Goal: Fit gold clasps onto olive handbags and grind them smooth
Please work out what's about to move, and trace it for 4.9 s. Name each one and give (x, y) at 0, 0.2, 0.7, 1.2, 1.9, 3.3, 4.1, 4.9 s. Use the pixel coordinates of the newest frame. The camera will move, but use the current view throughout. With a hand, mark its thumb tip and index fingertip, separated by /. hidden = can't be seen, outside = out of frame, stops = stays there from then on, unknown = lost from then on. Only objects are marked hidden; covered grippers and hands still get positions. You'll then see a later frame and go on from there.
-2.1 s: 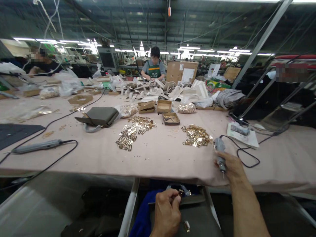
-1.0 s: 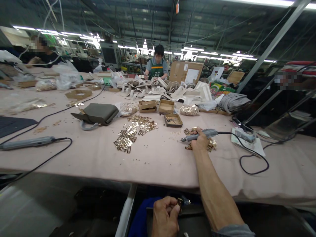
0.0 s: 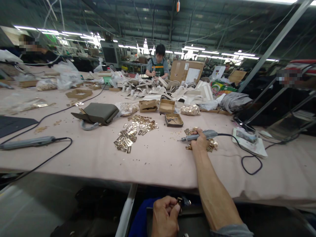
gray corded electric rotary tool: (200, 136) (201, 136) (201, 137) (218, 157) (221, 192) (224, 206) (205, 201) (247, 189)
olive handbag: (190, 223) (190, 223) (190, 225) outside outside outside outside outside
left hand: (181, 203)/(181, 209) (181, 203)/(180, 210) (179, 204)/(180, 210) (177, 203)/(179, 210) (178, 205)/(180, 213) (178, 207)/(182, 215) (182, 218)/(185, 222) (184, 214)/(188, 216)
right hand: (199, 126)/(202, 133) (199, 126)/(202, 133) (199, 127)/(203, 132) (213, 148)/(217, 150) (216, 184)/(218, 182) (212, 199)/(216, 194) (180, 207)/(186, 198) (233, 184)/(237, 181)

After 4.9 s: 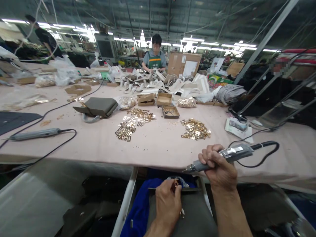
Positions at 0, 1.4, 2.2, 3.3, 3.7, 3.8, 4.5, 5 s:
gray corded electric rotary tool: (222, 158) (192, 123) (192, 123) (195, 123) (207, 146) (206, 159) (205, 169) (206, 170)
olive handbag: (185, 209) (183, 188) (183, 187) (183, 189) (183, 210) (183, 211) stops
left hand: (177, 186)/(180, 188) (178, 173)/(178, 179) (178, 173)/(178, 179) (177, 173)/(178, 177) (176, 178)/(179, 176) (176, 180)/(179, 177) (176, 182)/(180, 179) (177, 182)/(181, 179)
right hand: (212, 155)/(216, 153) (189, 115)/(192, 118) (189, 114)/(193, 118) (192, 115)/(195, 118) (199, 137)/(204, 138) (200, 148)/(205, 149) (197, 158)/(202, 160) (197, 158)/(202, 161)

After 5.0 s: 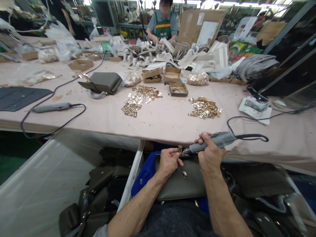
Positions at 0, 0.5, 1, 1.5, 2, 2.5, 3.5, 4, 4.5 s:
gray corded electric rotary tool: (211, 143) (212, 144) (212, 145) (212, 145) (217, 145) (216, 146) (210, 147) (208, 149) (206, 150)
right hand: (203, 132)/(208, 135) (205, 133)/(209, 137) (206, 133)/(210, 137) (206, 134)/(211, 137) (212, 134)/(217, 138) (211, 135)/(215, 138) (201, 136)/(204, 140) (195, 138)/(197, 141) (190, 142)/(195, 143)

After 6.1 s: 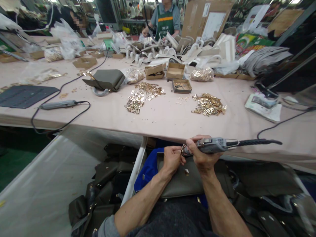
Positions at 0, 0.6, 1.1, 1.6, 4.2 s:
gray corded electric rotary tool: (205, 146) (253, 151) (247, 155) (226, 152) (230, 126)
olive handbag: (186, 174) (193, 179) hidden hidden hidden
right hand: (188, 140)/(193, 140) (245, 142)/(249, 144) (258, 149)/(261, 151) (246, 142)/(241, 143) outside

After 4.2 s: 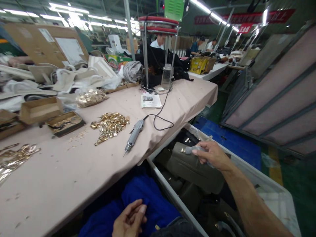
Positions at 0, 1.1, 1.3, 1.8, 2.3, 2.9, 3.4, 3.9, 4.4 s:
olive handbag: (194, 166) outside outside outside outside outside outside outside outside
gold clasp plate: hidden hidden hidden hidden hidden (107, 134) (73, 196) outside outside
left hand: (145, 206)/(141, 198) outside outside outside (88, 236)/outside outside outside outside outside
right hand: (192, 152)/(194, 155) (116, 221)/(95, 207) (129, 203)/(102, 201) (125, 197)/(100, 194) (107, 143)/(106, 141) (108, 134)/(109, 134) (65, 194)/(74, 184) outside outside

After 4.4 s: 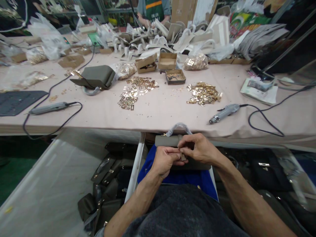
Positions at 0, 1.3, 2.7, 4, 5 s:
right hand: (184, 150)/(180, 151) (184, 154)/(184, 156) (185, 157)/(186, 168) (186, 159)/(182, 166) (184, 164)/(188, 175)

